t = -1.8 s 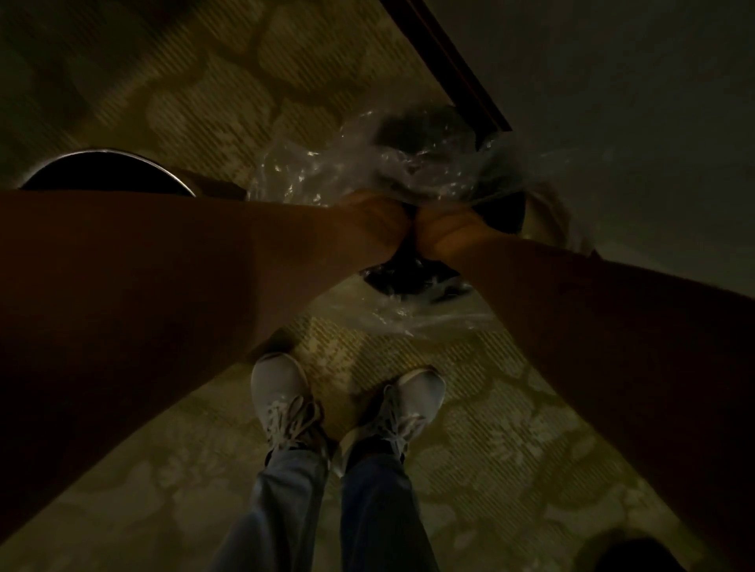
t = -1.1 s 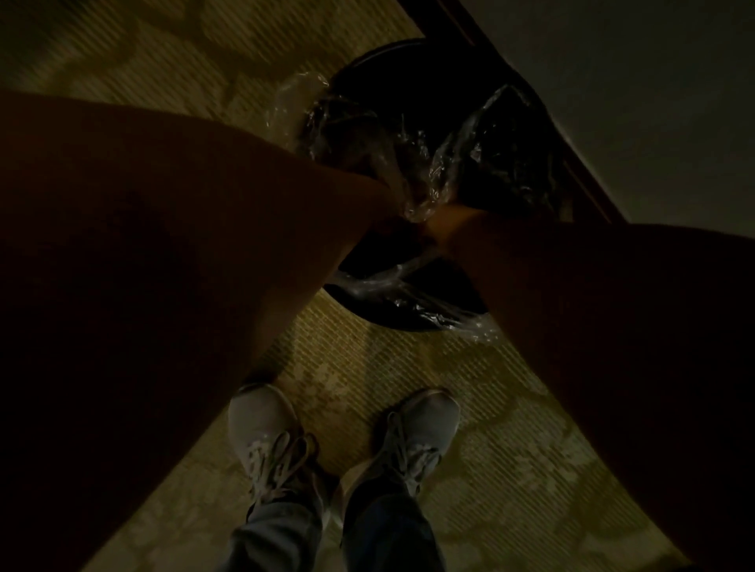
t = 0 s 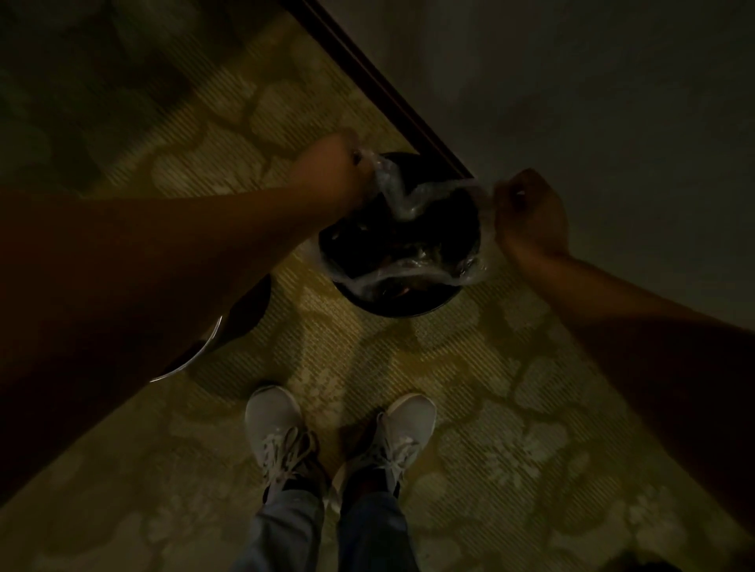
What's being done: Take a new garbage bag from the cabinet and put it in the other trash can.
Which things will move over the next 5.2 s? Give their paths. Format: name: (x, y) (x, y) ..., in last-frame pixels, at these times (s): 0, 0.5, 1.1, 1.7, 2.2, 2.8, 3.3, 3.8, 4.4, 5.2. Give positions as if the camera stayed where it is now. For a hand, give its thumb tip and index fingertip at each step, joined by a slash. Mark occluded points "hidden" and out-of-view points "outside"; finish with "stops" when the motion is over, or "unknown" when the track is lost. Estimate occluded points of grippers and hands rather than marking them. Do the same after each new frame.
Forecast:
clear plastic garbage bag: (403, 230) (411, 205) (400, 223) (400, 238) (400, 236) (400, 235) (402, 227) (411, 231) stops
black bin sleeve with silver rim: (206, 330) (206, 330) (206, 330) (206, 330) (206, 330) (206, 330) (206, 330) (206, 330) (122, 295) (198, 415)
left hand: (370, 158)/(365, 171) (363, 145)/(345, 79) (375, 200)/(371, 158) (338, 287)/(341, 264) unknown
right hand: (507, 181)/(507, 192) (529, 184)/(542, 181) (425, 207)/(431, 184) (439, 326)/(441, 326) (466, 336)/(461, 334) (408, 269)/(437, 291) (473, 268)/(431, 255) (354, 335)/(329, 347) (206, 319)/(234, 315) (363, 467)/(363, 423)

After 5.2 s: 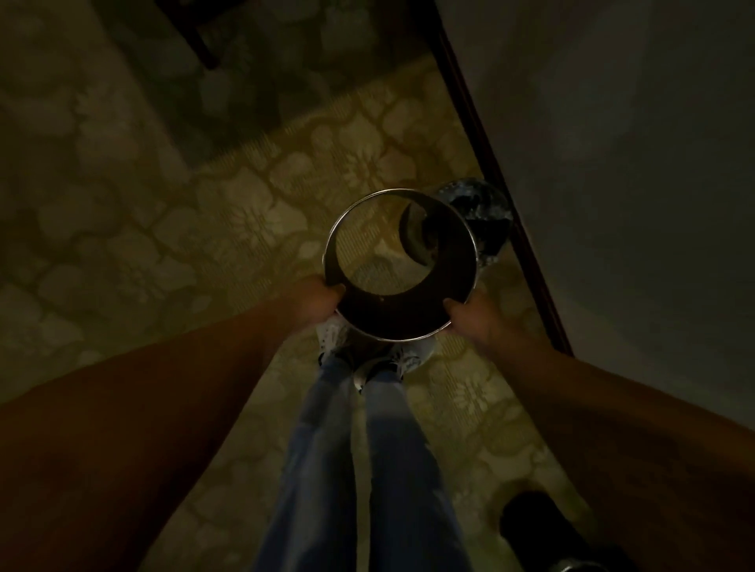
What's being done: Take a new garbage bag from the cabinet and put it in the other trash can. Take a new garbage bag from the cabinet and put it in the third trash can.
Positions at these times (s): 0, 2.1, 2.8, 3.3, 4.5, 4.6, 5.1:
black bin sleeve with silver rim: (400, 264) (472, 224) (456, 243) (456, 243) hidden hidden hidden
left hand: (343, 284)/(341, 297) (435, 237)/(437, 225) (558, 227)/(545, 227) unknown
right hand: (446, 303)/(444, 294) (486, 263)/(483, 264) (590, 259)/(558, 257) outside unknown

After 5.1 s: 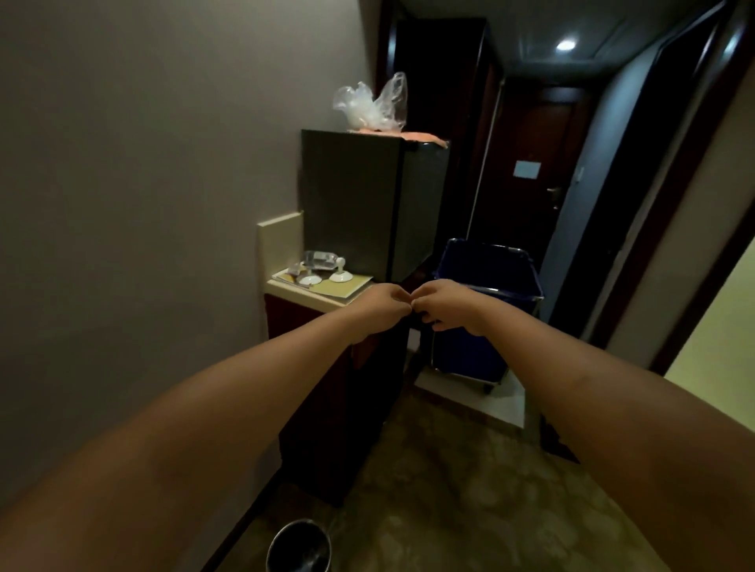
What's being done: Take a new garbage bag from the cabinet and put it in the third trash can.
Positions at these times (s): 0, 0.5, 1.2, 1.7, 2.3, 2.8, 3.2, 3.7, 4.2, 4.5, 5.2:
clear plastic garbage bag: (390, 104) (390, 104) (390, 104) (390, 104) (395, 96) (397, 81) (418, 70) (424, 90) (415, 92) (399, 83) (445, 82)
crumpled translucent plastic bags: (356, 107) (356, 107) (356, 107) (356, 107) (361, 99) (380, 107) (394, 93) (386, 106) (384, 95) (394, 91) (381, 117)
left hand: (412, 306)/(415, 300) (407, 220)/(410, 217) (443, 145)/(442, 142) (400, 124)/(401, 118) (375, 120)/(376, 120) (396, 76)/(382, 63) (384, 98)/(379, 69) (362, 99)/(364, 83) (375, 66)/(377, 62) (401, 50)/(388, 46) (387, 113)/(373, 119)
right hand: (412, 304)/(405, 303) (413, 229)/(408, 226) (455, 145)/(447, 142) (424, 128)/(418, 123) (387, 110)/(384, 105) (404, 85)/(403, 92) (422, 75)/(420, 73) (448, 83)/(441, 77) (415, 89)/(416, 69) (404, 87)/(403, 88) unknown

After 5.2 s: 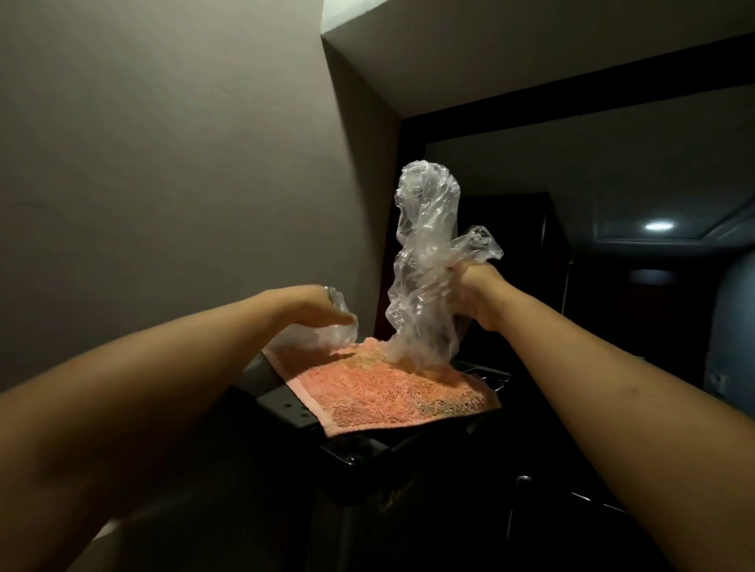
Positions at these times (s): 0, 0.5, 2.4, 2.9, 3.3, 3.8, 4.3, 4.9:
clear plastic garbage bag: (508, 263) (644, 265) hidden hidden hidden hidden hidden hidden
crumpled translucent plastic bags: (319, 330) (305, 319) hidden hidden hidden hidden hidden hidden
left hand: (354, 314)/(331, 322) (639, 265)/(619, 272) unknown

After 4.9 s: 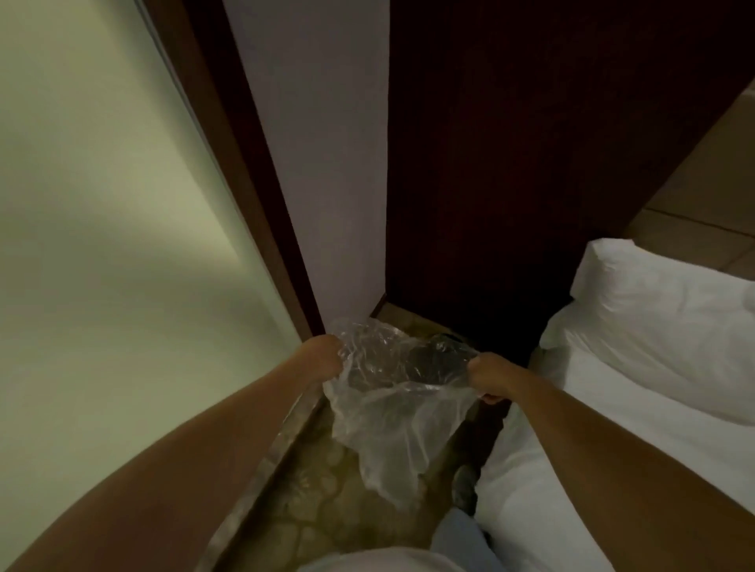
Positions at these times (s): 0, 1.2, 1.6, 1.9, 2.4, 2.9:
clear plastic garbage bag: (399, 407) (419, 154) (455, 247) (457, 279) (453, 322) (456, 329)
left hand: (335, 357)/(339, 348) (407, 214)/(409, 215) (435, 294)/(429, 282) (447, 313)/(434, 301) (441, 351)/(427, 335) (430, 336)/(415, 318)
right hand: (469, 384)/(471, 389) (478, 198)/(473, 187) (497, 277)/(497, 281) (501, 296)/(500, 298) (500, 335)/(491, 333) (496, 328)/(490, 322)

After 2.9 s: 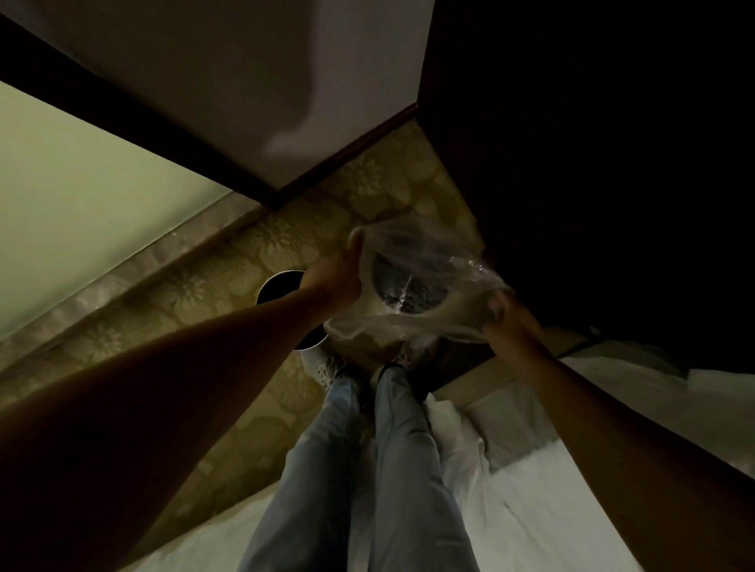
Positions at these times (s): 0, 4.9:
left hand: (355, 274)/(353, 221) (381, 271)/(373, 276)
right hand: (486, 325)/(492, 300) (445, 275)/(451, 272)

